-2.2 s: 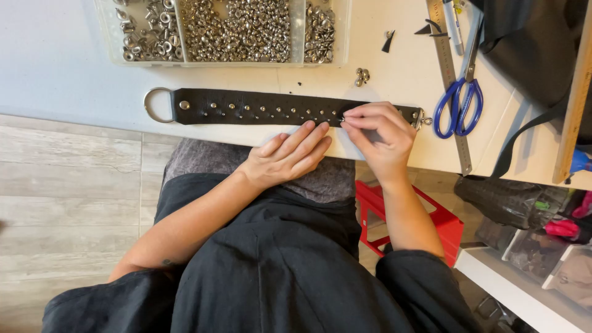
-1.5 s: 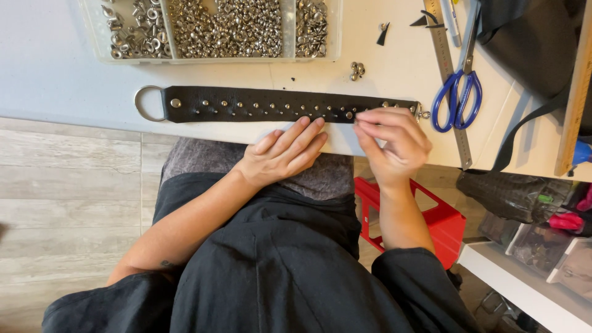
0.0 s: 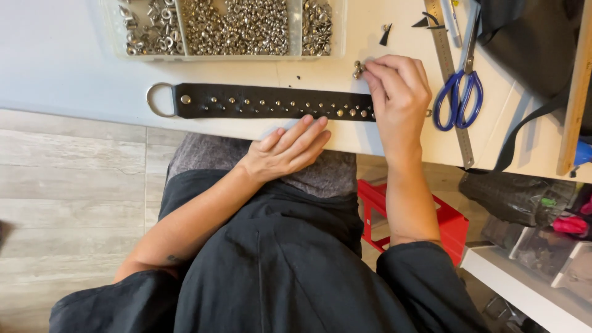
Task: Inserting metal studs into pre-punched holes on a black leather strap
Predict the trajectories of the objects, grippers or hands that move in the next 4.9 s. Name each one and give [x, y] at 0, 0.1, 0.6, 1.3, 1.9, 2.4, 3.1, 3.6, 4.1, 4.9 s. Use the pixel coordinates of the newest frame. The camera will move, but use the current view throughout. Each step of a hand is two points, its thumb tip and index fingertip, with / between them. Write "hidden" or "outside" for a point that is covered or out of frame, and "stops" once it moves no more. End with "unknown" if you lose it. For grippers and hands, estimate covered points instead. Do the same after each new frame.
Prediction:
black leather strap with ring and clasp: [294, 104] [294, 104] [294, 104] [293, 103] [295, 102] [293, 102] [299, 105] [300, 106] [299, 103] [309, 102]
small silver stud cap: [363, 68] [363, 74] [336, 115] [323, 110] [324, 128] stops
small silver stud cap: hidden hidden hidden hidden [355, 87] [302, 120] [316, 124] stops
small silver stud cap: hidden hidden hidden hidden hidden hidden hidden [362, 82] [301, 114] [316, 112]
left hand: [321, 151]/[329, 131] [319, 149]/[328, 131] [319, 147]/[329, 132] [319, 147]/[326, 132] [317, 150]/[316, 130] [312, 150]/[315, 131] [312, 148]/[303, 127] [312, 150]/[302, 129] [306, 146]/[302, 128] [321, 158]/[310, 132]
right hand: [366, 67]/[369, 61] [365, 71]/[373, 71] [340, 110]/[344, 112] [325, 116]/[324, 118] [365, 82]/[364, 80] [312, 113]/[312, 113] [345, 109]/[343, 105] [365, 78]/[367, 80] [301, 114]/[302, 118] [355, 72]/[354, 66]

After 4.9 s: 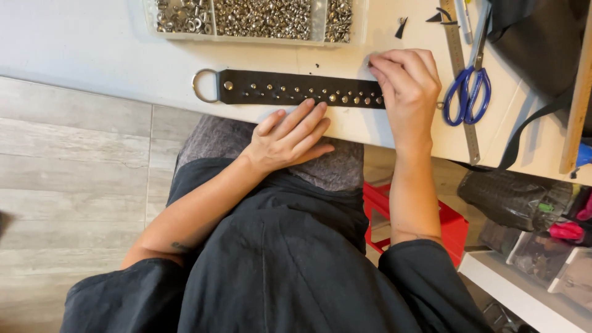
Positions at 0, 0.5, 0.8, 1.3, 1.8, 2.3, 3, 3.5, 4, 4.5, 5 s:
small silver stud cap: [371, 62] [327, 95] stops
small silver stud cap: hidden [371, 64] [371, 64] [371, 64] [374, 62] [305, 95] [304, 96] [302, 99] [306, 100] [308, 96] [308, 96]
left hand: [336, 146]/[326, 119] [324, 136]/[319, 116] [321, 134]/[317, 115] [321, 134]/[318, 116] [312, 135]/[306, 116] [301, 130]/[301, 114] [300, 128]/[301, 112] [301, 129]/[301, 112] [299, 129]/[302, 113] [301, 129]/[303, 113] [307, 135]/[287, 109]
right hand: [372, 61]/[372, 55] [328, 96]/[330, 95] [322, 97]/[323, 96] [318, 107]/[320, 103] [376, 63]/[379, 49] [302, 95]/[305, 96] [303, 93]/[304, 93] [299, 97]/[302, 100] [302, 96]/[303, 99] [325, 87]/[323, 81] [320, 21]/[334, 18]

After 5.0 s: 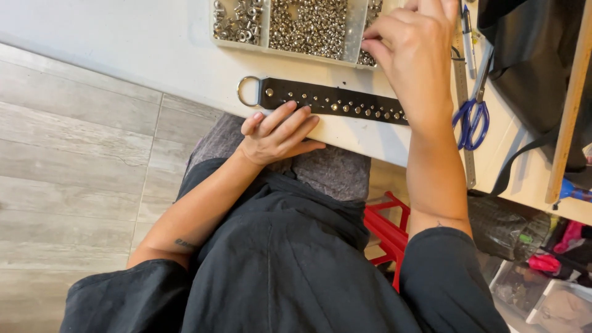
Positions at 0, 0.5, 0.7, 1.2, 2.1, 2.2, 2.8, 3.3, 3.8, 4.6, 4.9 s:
few silver stud caps: hidden [407, 42] [389, 72] [389, 74] [319, 98] [319, 98] [322, 105] [323, 104] [323, 104] hidden hidden
left hand: [328, 143]/[314, 116] [326, 143]/[318, 118] [325, 143]/[318, 118] [326, 143]/[317, 117] [321, 136]/[318, 116] [321, 136]/[319, 116] [320, 136]/[318, 116] [323, 135]/[321, 115] [317, 135]/[310, 113] stops
right hand: [354, 41]/[368, 40] [410, 38]/[413, 40] [389, 69]/[391, 69] [395, 77]/[400, 75] [323, 99]/[320, 99] [322, 101]/[320, 95] [322, 104]/[325, 105] [330, 113]/[325, 111] [387, 73]/[390, 77] [310, 102]/[310, 100] [307, 102]/[309, 100]

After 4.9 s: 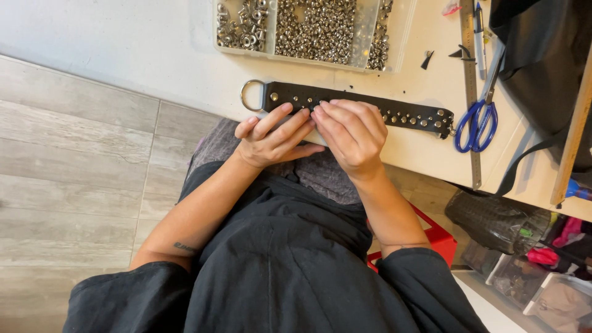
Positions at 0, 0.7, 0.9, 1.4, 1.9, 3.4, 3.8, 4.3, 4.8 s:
left hand: [320, 140]/[315, 121] [311, 139]/[297, 116] [317, 143]/[298, 116] [309, 139]/[296, 118] [307, 138]/[296, 119] [309, 140]/[287, 113] [306, 138]/[286, 110] [306, 139]/[286, 111] [305, 139]/[280, 111]
right hand: [314, 113]/[316, 111] [416, 81]/[417, 75] [392, 75]/[396, 76] [306, 116]/[312, 122] [297, 113]/[301, 118] [348, 95]/[347, 95] [295, 104]/[288, 105] [287, 112]/[286, 113] [281, 113]/[277, 115]

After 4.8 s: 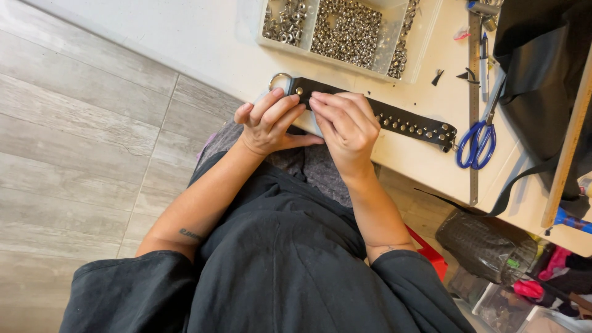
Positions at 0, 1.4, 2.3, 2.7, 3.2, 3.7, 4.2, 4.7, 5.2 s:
black leather strap with ring and clasp: [372, 111] [372, 110] [376, 113] [368, 114] [368, 108] [370, 114] [385, 120] [454, 161] [501, 148]
left hand: [322, 135]/[304, 104] [321, 137]/[304, 105] [300, 86]/[283, 71] [266, 65]/[268, 55] [248, 60]/[249, 57] [260, 57]/[264, 84] [291, 144]/[280, 142] [352, 177]/[306, 121] [353, 150]/[360, 133]
right hand: [311, 101]/[308, 102] [313, 108]/[311, 103] [439, 145]/[462, 133] [437, 153]/[449, 132] [449, 147]/[459, 136] [452, 143]/[444, 143] [307, 114]/[308, 91] [341, 125]/[353, 110] unknown

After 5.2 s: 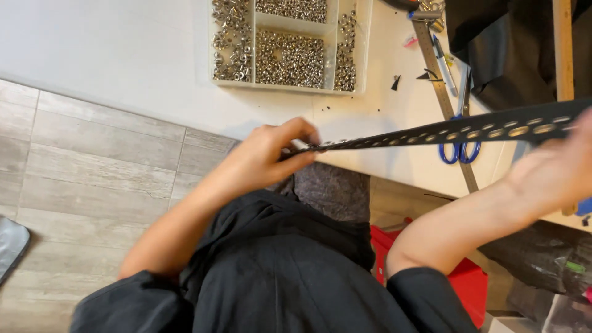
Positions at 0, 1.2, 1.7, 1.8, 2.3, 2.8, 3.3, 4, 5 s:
black leather strap with ring and clasp: [444, 132] [321, 113] [330, 115] [334, 116] [343, 118] [349, 117] [332, 116] [320, 120] [316, 126]
handful of silver studs: hidden hidden hidden hidden [348, 55] [377, 94] [387, 90] stops
left hand: [312, 158]/[315, 141] [258, 119]/[235, 93] [265, 123]/[240, 90] [266, 124]/[246, 93] [274, 127]/[256, 96] [301, 130]/[282, 94] [365, 153]/[373, 139] [394, 139]/[382, 113] [397, 145]/[395, 132]

